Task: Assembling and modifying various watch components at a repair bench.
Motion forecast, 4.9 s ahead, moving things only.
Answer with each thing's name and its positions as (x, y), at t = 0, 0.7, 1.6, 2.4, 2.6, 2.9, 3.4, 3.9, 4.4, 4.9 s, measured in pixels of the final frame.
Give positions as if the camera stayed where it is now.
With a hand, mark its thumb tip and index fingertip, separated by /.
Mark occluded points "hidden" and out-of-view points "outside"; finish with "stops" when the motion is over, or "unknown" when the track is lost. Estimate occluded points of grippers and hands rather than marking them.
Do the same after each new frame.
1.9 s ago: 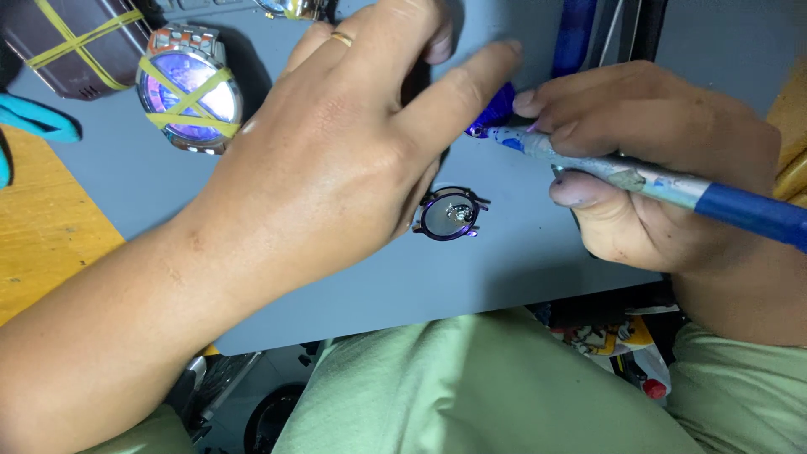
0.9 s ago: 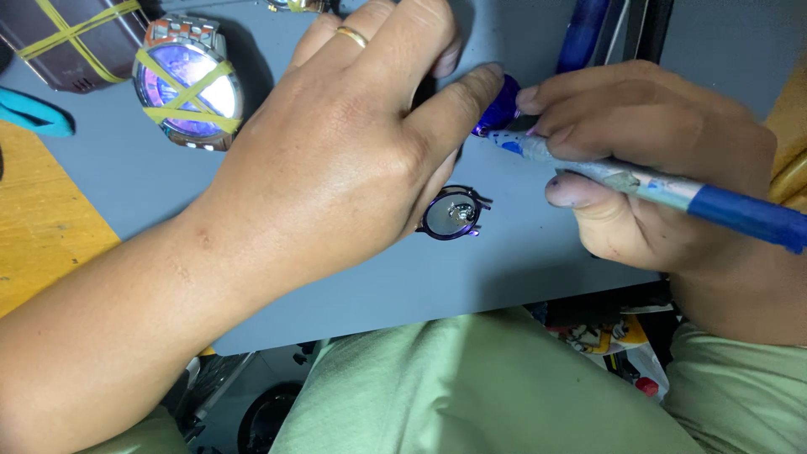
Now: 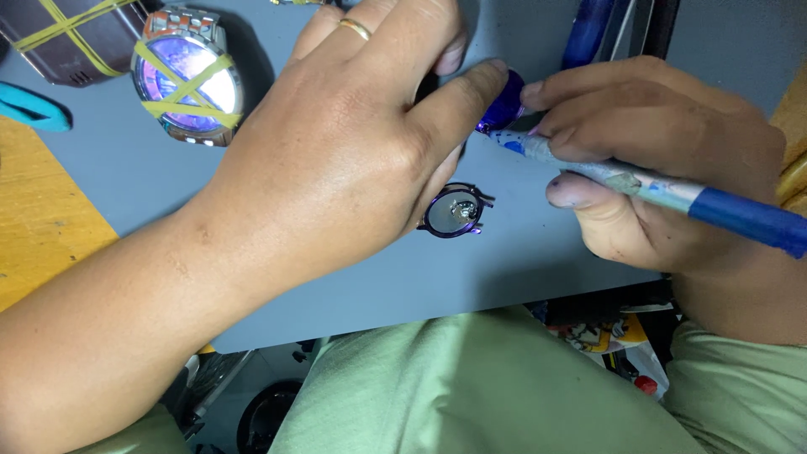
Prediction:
blue and silver marker pen: (653, 189) (664, 186) (664, 179) (668, 178) (667, 182) (658, 189) (654, 185) (663, 172) (652, 166) (653, 164)
left hand: (465, 121)/(493, 64) (468, 118)/(499, 62) (467, 117)/(498, 62) (470, 111)/(501, 55) (469, 108)/(494, 59) (472, 117)/(496, 60) (471, 110)/(495, 59) (463, 113)/(493, 64) (457, 109)/(493, 71) (462, 103)/(491, 63)
right hand: (523, 179)/(565, 147) (541, 177)/(573, 145) (543, 172)/(576, 140) (537, 167)/(577, 140) (530, 175)/(572, 141) (524, 181)/(570, 139) (523, 184)/(566, 141) (535, 161)/(577, 133) (531, 160)/(567, 128) (531, 160)/(570, 125)

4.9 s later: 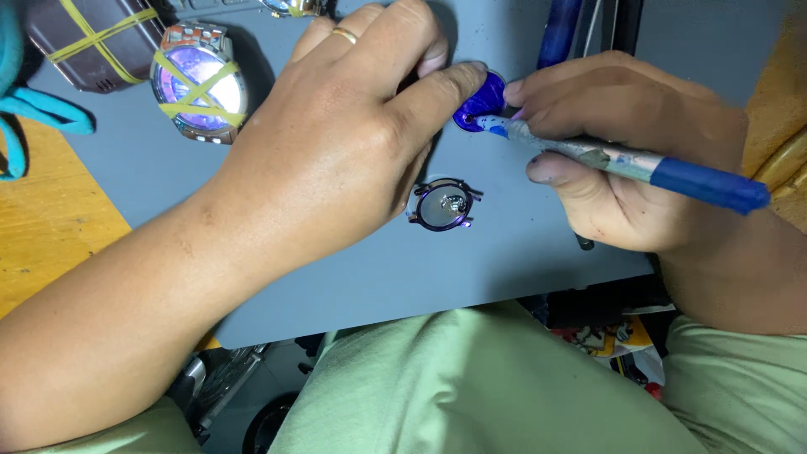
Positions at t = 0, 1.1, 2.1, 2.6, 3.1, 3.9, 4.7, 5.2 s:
blue and silver marker pen: (618, 160) (630, 158) (648, 147) (646, 149) (637, 152) (625, 152) (620, 149) (626, 156)
right hand: (510, 160)/(542, 126) (518, 150)/(554, 119) (530, 149)/(569, 109) (522, 149)/(557, 113) (522, 151)/(556, 123) (516, 146)/(544, 119) (511, 139)/(547, 110) (516, 151)/(549, 122)

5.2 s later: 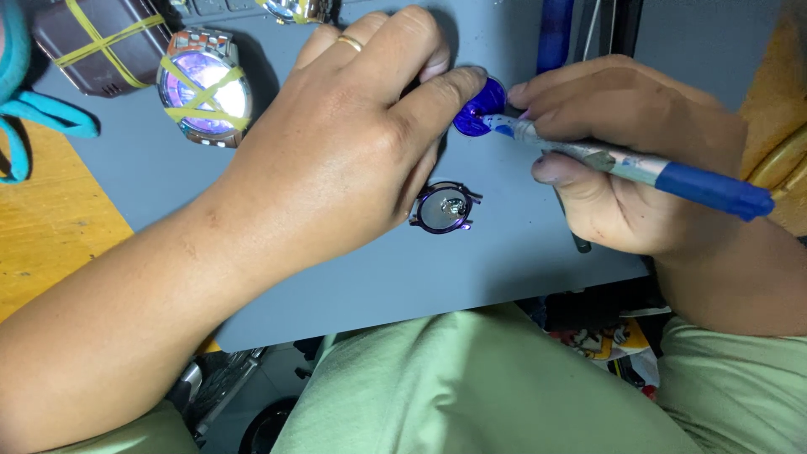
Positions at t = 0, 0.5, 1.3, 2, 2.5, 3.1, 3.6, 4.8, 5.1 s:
blue and silver marker pen: (624, 163) (613, 170) (623, 162) (623, 163) (633, 166) (622, 174) (612, 179) (646, 50) (646, 18)
blue marker cap: (555, 33) (555, 33) (555, 33) (555, 33) (555, 33) (555, 33) (555, 33) (555, 33) (582, 76)
left hand: (435, 124)/(469, 75) (438, 118)/(468, 75) (440, 122)/(470, 76) (438, 118)/(468, 75) (441, 120)/(472, 77) (441, 122)/(471, 80) (442, 117)/(473, 78) (432, 103)/(484, 34) (456, 154)/(504, 75)
right hand: (517, 157)/(549, 130) (513, 163)/(544, 131) (518, 153)/(549, 126) (516, 156)/(545, 132) (519, 161)/(555, 131) (513, 168)/(543, 134) (504, 163)/(527, 139) (574, 70)/(617, 3) (546, 115)/(605, 45)

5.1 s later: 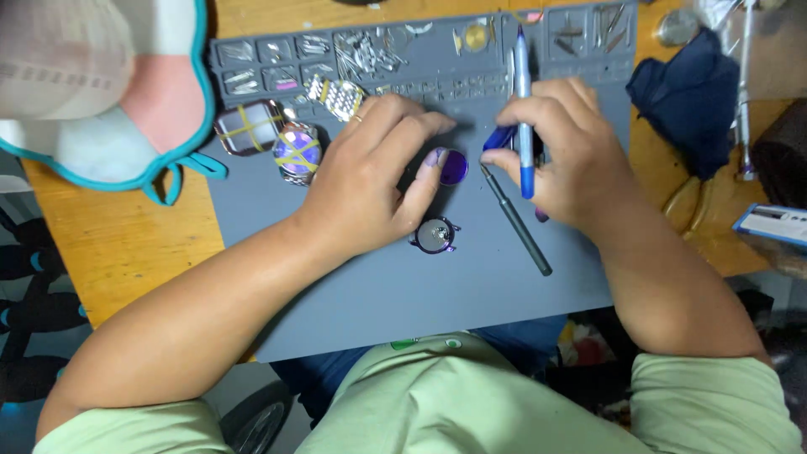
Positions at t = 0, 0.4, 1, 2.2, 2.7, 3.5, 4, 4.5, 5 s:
blue and silver marker pen: (525, 111) (541, 136) (592, 145) (601, 57) (557, 90) stops
blue marker cap: (499, 136) (476, 155) (451, 143) (598, 18) (588, 24) (571, 36) hidden hidden hidden
metal tweezers: (509, 66) (509, 66) (509, 66) (509, 66) (509, 66) (517, 153) (490, 164) (481, 165) (506, 156)
left hand: (435, 160)/(451, 123) (456, 174)/(473, 147) (430, 157)/(452, 129) (437, 179)/(446, 124) (435, 180)/(445, 136) (433, 175)/(444, 125) (430, 168)/(442, 122) (431, 167)/(440, 125) (437, 235)/(414, 206)
right hand: (489, 159)/(504, 121) (483, 165)/(522, 141) (554, 153)/(552, 124) (600, 75)/(627, 35) (504, 109)/(529, 93) (484, 172)/(498, 146) (464, 184)/(475, 164) (458, 178)/(468, 164) (475, 183)/(492, 162)

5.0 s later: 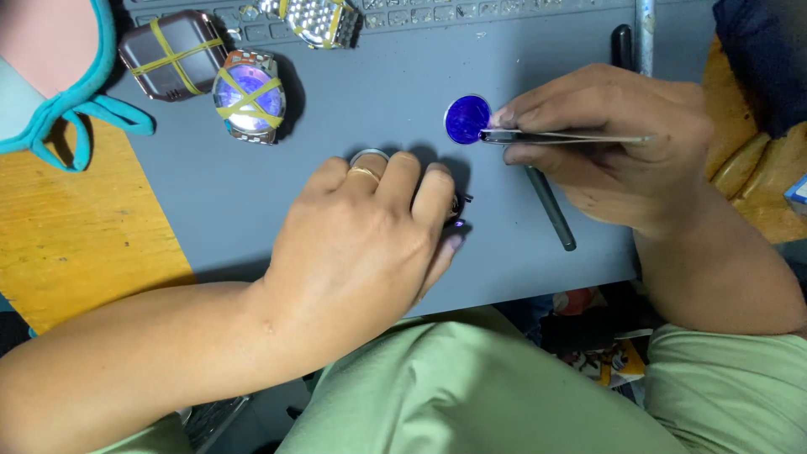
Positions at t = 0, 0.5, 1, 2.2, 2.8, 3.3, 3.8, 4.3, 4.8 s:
metal tweezers: (567, 137) (607, 133) (586, 166) (557, 238) (588, 202) (588, 191) (601, 145) (616, 202) (590, 207)
purple watch case: (453, 209) (459, 192) (457, 174) stops
tiny purple watch part: (484, 135) (490, 160) (477, 174) (479, 168) hidden hidden hidden hidden hidden
left hand: (448, 226)/(421, 190) (448, 207)/(442, 165) (461, 192)/(470, 123) (467, 187)/(471, 111) (468, 187)/(478, 112) (468, 188)/(478, 119) stops
right hand: (501, 157)/(530, 132) (528, 174)/(558, 135) (500, 197)/(540, 156) (487, 216)/(526, 206) (502, 204)/(548, 177) (500, 192)/(549, 165) (516, 172)/(561, 137) (559, 225)/(559, 186) (500, 202)/(543, 178)

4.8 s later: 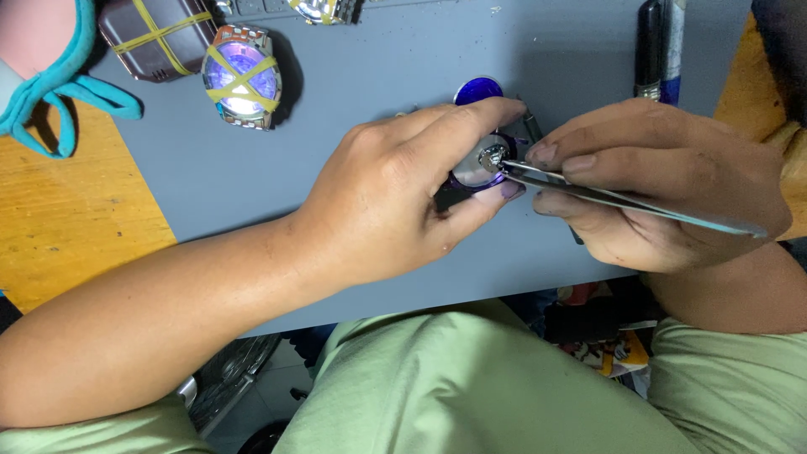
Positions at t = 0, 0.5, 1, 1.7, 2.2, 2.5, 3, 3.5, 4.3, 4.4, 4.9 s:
metal tweezers: (633, 203) (630, 208) (613, 225) (632, 222) (612, 228) (620, 227) (671, 219) (658, 223) (649, 223) (646, 222) (669, 212)
left hand: (496, 184)/(513, 104) (494, 184)/(509, 107) (490, 189)/(512, 109) (492, 191)/(514, 110) (494, 190)/(517, 106) (504, 192)/(522, 112) (512, 193)/(527, 113) (509, 195)/(523, 110) (507, 197)/(521, 114) stops
right hand: (525, 194)/(575, 169) (525, 190)/(578, 176) (522, 213)/(576, 192) (542, 204)/(591, 185) (528, 213)/(581, 201) (536, 202)/(582, 197) (564, 204)/(630, 180) (546, 212)/(607, 194) (545, 209)/(596, 196) (545, 211)/(588, 197) (568, 197)/(615, 190)

